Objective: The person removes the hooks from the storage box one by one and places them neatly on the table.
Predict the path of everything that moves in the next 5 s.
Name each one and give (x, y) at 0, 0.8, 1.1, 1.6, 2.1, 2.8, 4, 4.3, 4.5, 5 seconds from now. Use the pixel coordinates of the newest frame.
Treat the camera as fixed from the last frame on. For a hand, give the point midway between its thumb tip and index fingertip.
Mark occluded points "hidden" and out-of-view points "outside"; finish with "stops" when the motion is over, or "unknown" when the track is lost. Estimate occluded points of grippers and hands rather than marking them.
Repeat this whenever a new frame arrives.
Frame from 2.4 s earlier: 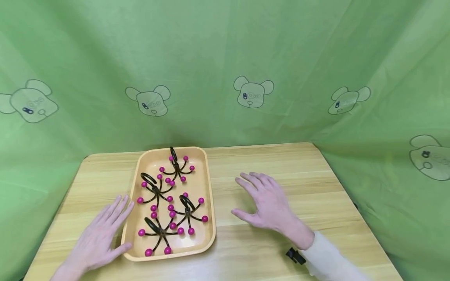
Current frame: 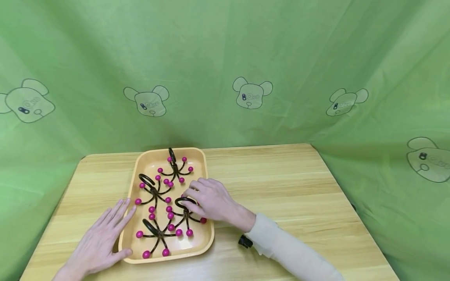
black six-arm hook with pink ball tips: (186, 213) (186, 208) (186, 199) (190, 189) (203, 178) (220, 170) (230, 164) stops
right hand: (196, 199) (195, 194) (195, 188) (200, 175) (215, 165) (233, 153) (243, 149) stops

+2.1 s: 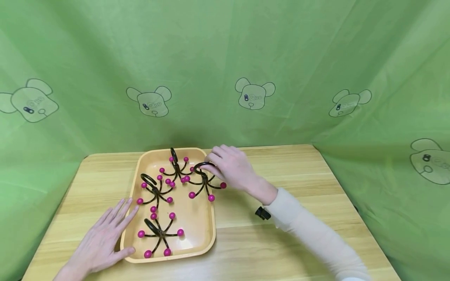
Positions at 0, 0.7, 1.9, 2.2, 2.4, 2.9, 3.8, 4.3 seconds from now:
black six-arm hook with pink ball tips: (205, 179) (221, 170) (231, 164) stops
right hand: (217, 165) (235, 154) (245, 150) (246, 150) (246, 150) (247, 149) (232, 145) (210, 148)

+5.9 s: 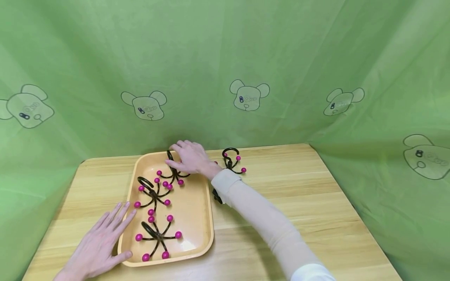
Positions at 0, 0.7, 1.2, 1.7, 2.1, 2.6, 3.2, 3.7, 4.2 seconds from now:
black six-arm hook with pink ball tips: (174, 171) (174, 171) (174, 171) (175, 170) (176, 168) (182, 169) (187, 172) (203, 175) (217, 180)
right hand: (181, 155) (180, 155) (182, 154) (182, 155) (183, 154) (188, 155) (196, 156) (214, 159) (230, 164)

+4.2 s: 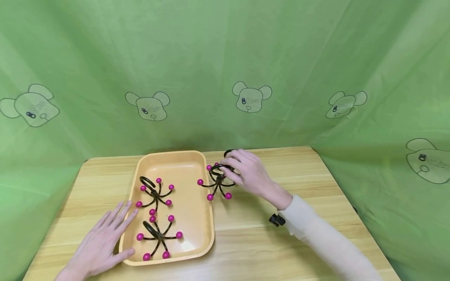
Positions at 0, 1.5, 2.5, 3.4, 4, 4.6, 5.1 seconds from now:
black six-arm hook with pink ball tips: (219, 180) (263, 172) (268, 169) (266, 165) stops
right hand: (231, 165) (279, 159) (285, 155) (281, 152) (282, 150) (281, 149) (266, 158)

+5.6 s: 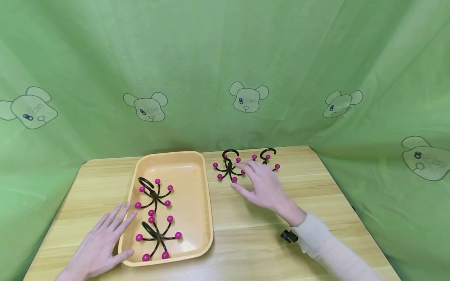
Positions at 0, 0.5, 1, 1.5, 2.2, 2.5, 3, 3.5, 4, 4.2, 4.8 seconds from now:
right hand: (243, 173) (220, 191) (197, 203) (172, 216) (159, 229) (159, 231) (159, 228) (161, 228) (161, 228) (162, 227) (165, 220)

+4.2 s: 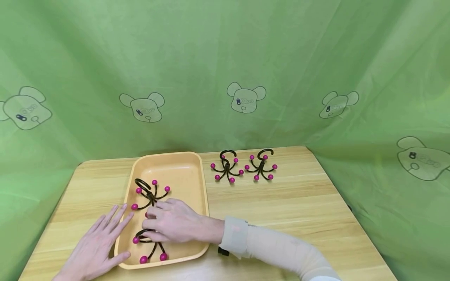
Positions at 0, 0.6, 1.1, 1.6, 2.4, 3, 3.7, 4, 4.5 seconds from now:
black six-arm hook with pink ball tips: (156, 239) (159, 232) (165, 222) (181, 209) (209, 196) (228, 192) (233, 194) stops
right hand: (159, 229) (163, 222) (172, 210) (190, 197) (220, 183) (239, 178) (246, 183) stops

